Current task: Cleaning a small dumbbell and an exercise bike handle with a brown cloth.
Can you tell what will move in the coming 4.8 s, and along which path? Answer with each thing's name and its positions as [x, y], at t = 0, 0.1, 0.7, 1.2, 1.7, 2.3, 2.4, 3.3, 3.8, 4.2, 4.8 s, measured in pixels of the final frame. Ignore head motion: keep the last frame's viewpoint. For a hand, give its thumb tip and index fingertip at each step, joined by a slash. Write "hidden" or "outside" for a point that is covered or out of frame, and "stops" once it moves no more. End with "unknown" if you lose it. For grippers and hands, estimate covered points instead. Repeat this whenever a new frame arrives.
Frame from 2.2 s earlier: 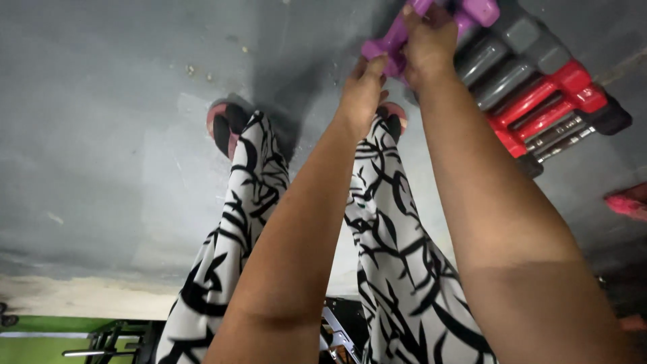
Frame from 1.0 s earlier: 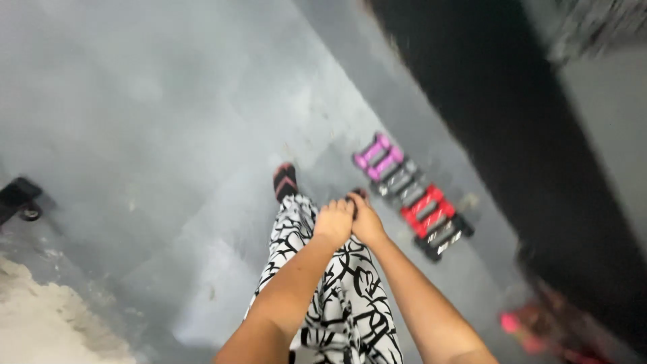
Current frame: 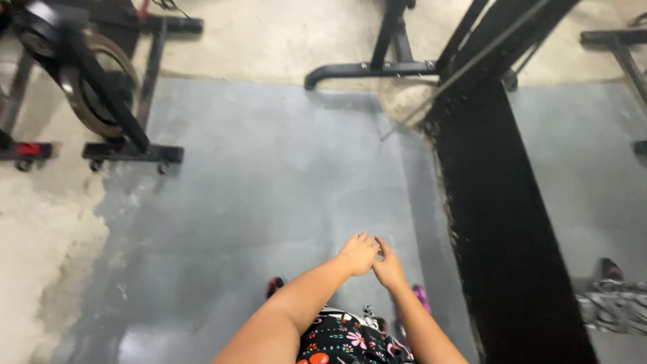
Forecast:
left hand: [368, 264]/[373, 248] [344, 249]/[351, 236] [251, 218]/[250, 198] [256, 159]/[249, 142] [283, 112]/[272, 86] [271, 58]/[271, 30] [250, 44]/[248, 18] [180, 8]/outside outside outside outside
right hand: [368, 256]/[378, 236] [345, 242]/[355, 223] [251, 213]/[247, 190] [255, 152]/[242, 134] [281, 110]/[278, 80] [278, 68]/[289, 46] [256, 53]/[267, 28] [175, 0]/outside outside outside outside

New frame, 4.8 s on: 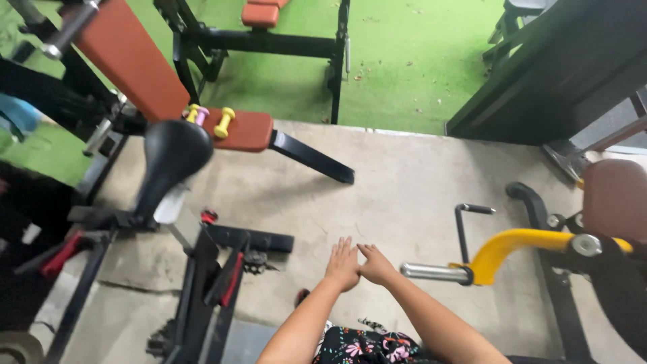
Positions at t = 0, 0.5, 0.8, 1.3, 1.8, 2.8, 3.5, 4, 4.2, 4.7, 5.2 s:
left hand: [356, 269]/[355, 245] [301, 229]/[298, 211] [284, 211]/[277, 193] [314, 150]/[304, 135] [313, 133]/[302, 121] [249, 118]/[235, 110] [218, 125]/[202, 124] [207, 109]/[195, 108] [208, 112]/[196, 110] [213, 119]/[209, 124] [209, 119]/[194, 121]
right hand: [355, 268]/[359, 242] [299, 228]/[302, 208] [284, 211]/[282, 192] [310, 146]/[305, 134] [313, 134]/[303, 121] [244, 111]/[233, 109] [235, 122]/[229, 122] [209, 116]/[197, 112] [196, 119]/[192, 118] [199, 115]/[197, 117] [213, 114]/[209, 114]

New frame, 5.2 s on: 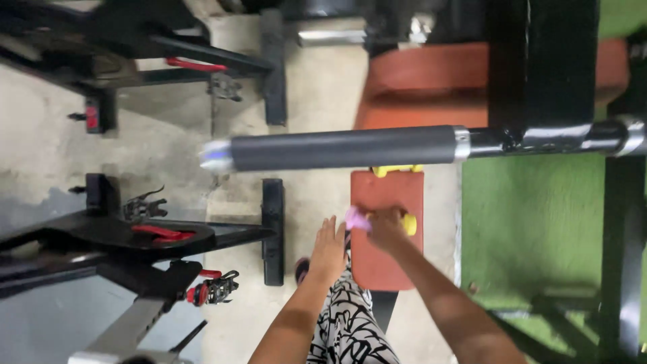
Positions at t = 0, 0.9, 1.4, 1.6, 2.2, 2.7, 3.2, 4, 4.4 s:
small light pink dumbbell: [370, 221] outside outside outside outside outside outside outside outside
left hand: [343, 250]/[340, 222] outside outside outside outside outside outside outside outside
right hand: [372, 233]/[375, 221] outside outside outside outside outside outside outside outside

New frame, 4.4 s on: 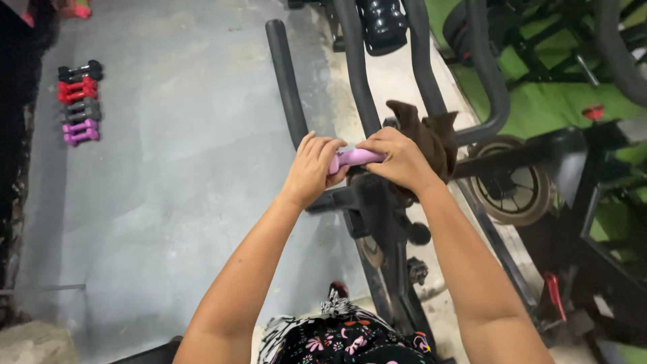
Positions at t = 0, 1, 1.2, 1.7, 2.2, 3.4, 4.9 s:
small light pink dumbbell: [356, 158] [358, 145] stops
black ribbed spray bottle: [382, 18] [382, 18] [382, 18] [382, 18] outside [434, 138] [362, 228]
left hand: [345, 168]/[343, 144] [344, 149]/[336, 141] stops
right hand: [369, 167]/[360, 147] [359, 105]/[360, 86] [352, 93]/[351, 74] [365, 20]/outside [396, 13]/outside [421, 136]/[463, 109] [350, 203]/[363, 182]

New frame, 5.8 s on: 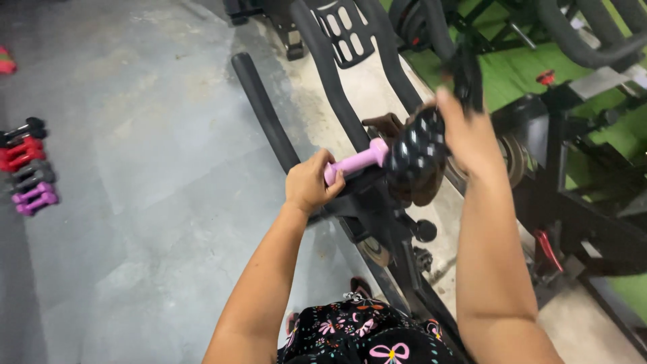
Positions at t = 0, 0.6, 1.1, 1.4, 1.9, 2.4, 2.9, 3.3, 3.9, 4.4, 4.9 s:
small light pink dumbbell: [357, 162] [357, 161] [358, 160] [359, 159] [357, 159] [355, 159] [351, 163] [346, 164] [349, 163] [353, 160] [335, 170]
black ribbed spray bottle: [427, 140] [356, 25] [348, 5] [336, 9] [342, 21] stops
brown cloth: [414, 172] [414, 172] [414, 172] [414, 172] [414, 172] [402, 150] [390, 146] [375, 168] [375, 158] [391, 192] [360, 167]
left hand: [342, 171]/[332, 163] [341, 171]/[331, 163] [342, 169]/[333, 161] [343, 167]/[335, 160] [340, 168]/[332, 159] [339, 168]/[330, 161] [338, 170]/[328, 162] [337, 170]/[329, 163] [339, 167]/[330, 161] [338, 169]/[327, 160] [339, 180]/[321, 137]
right hand: [438, 94]/[420, 109] outside [338, 11]/outside [337, 13]/outside [372, 33]/[389, 1] [409, 139]/[422, 119] [374, 147]/[380, 138] [358, 126]/[369, 123] [361, 142]/[363, 132] [399, 194]/[398, 177] [336, 163]/[337, 152]

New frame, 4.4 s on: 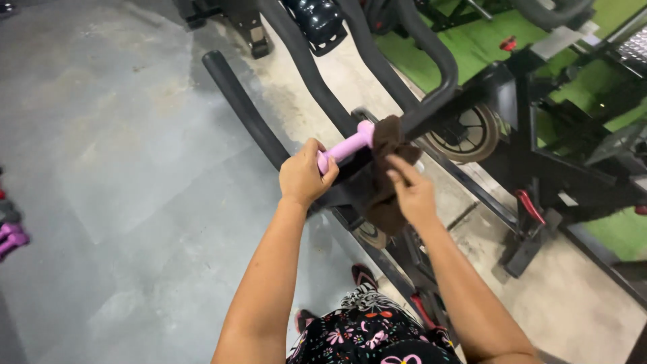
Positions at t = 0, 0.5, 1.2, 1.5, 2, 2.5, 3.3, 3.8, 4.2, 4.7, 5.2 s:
small light pink dumbbell: [347, 148] [330, 160] [324, 162] [326, 162] [349, 148] [344, 149] [341, 150] [346, 149] [351, 137] [371, 149] [368, 155]
brown cloth: [388, 174] [357, 152] [353, 167] [355, 143] [396, 164] [379, 152] [379, 144] [380, 143] [386, 136] [370, 200] [377, 183]
left hand: [333, 159]/[321, 151] [334, 169]/[310, 129] [329, 168]/[310, 127] [331, 168]/[312, 123] [331, 166]/[322, 143] [333, 161]/[324, 149] [370, 157]/[355, 133] [364, 153]/[357, 146] [367, 110]/[359, 124] [402, 142]/[381, 127] [364, 180]/[351, 142]
right hand: [396, 174]/[393, 158] [331, 153]/[329, 142] [315, 142]/[326, 146] [333, 157]/[332, 139] [426, 144]/[421, 138] [358, 123]/[362, 114] [378, 103]/[369, 110] [386, 95]/[376, 99] [404, 89]/[386, 97] [393, 138]/[383, 127] [376, 137]/[380, 132]

